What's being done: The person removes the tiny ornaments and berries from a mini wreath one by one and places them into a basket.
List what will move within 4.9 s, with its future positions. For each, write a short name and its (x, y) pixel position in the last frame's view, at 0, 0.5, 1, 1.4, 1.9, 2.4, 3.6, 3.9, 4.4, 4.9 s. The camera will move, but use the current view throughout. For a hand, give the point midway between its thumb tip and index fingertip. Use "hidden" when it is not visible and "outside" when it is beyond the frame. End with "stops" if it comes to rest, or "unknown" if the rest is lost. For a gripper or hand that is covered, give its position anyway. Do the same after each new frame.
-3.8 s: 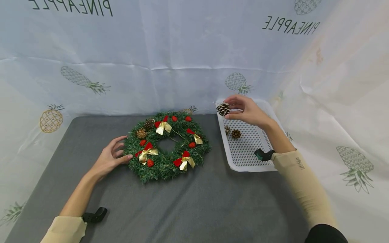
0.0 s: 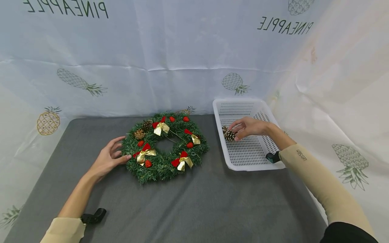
white-tipped pine cone: (230, 135) (229, 136) (229, 137) (240, 158) stops
right hand: (232, 136) (232, 136) (230, 137) (230, 135) (229, 130) (227, 118) (187, 105) (175, 105) (161, 107) (152, 113)

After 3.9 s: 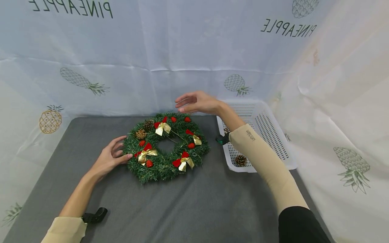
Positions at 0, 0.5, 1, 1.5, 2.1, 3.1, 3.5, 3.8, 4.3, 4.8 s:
dark white-tipped pine cone: (148, 126) (148, 126) (148, 126) (148, 126) (150, 126) (149, 126) (149, 123) (148, 120) (153, 117) (162, 113)
right hand: (177, 106) (163, 107) (154, 113) (149, 118) (147, 125) (150, 126) (149, 123) (148, 119) (153, 115) (163, 110)

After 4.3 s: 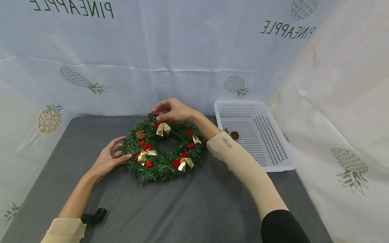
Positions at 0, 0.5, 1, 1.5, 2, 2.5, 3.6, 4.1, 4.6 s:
dark white-tipped pine cone: (153, 117) (162, 113) (180, 105) (195, 103) (210, 107) (222, 111) (234, 127) (235, 132) (235, 133)
right hand: (153, 115) (163, 110) (182, 103) (199, 101) (213, 106) (226, 110) (238, 126) (239, 130) (238, 131)

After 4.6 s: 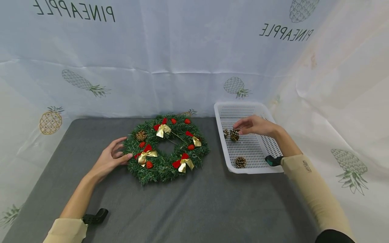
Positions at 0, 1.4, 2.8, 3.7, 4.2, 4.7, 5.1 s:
dark white-tipped pine cone: (235, 134) (236, 153) stops
right hand: (238, 132) (235, 139) (231, 125) (213, 113) (196, 109) (179, 109) (165, 111)

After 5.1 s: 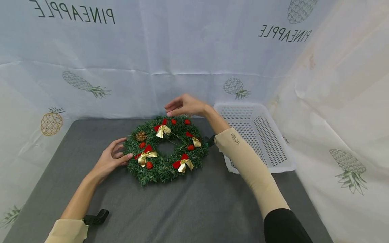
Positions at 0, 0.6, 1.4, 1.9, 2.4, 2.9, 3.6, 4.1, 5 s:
golden pine cone: (141, 136) (141, 136) (141, 136) (141, 137) (143, 137) (144, 139) (145, 135) (148, 128) (166, 120)
right hand: (165, 112) (152, 120) (142, 130) (138, 135) (139, 138) (142, 139) (142, 134) (144, 129) (163, 120)

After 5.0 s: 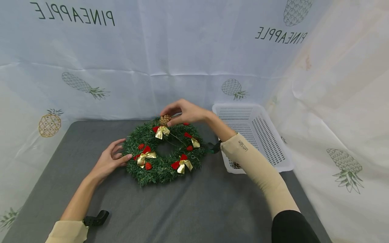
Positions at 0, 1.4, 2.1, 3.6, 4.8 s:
golden pine cone: (165, 121) (206, 120) (222, 127) (238, 133) (237, 146)
right hand: (163, 121) (206, 120) (222, 127) (239, 134) (234, 129)

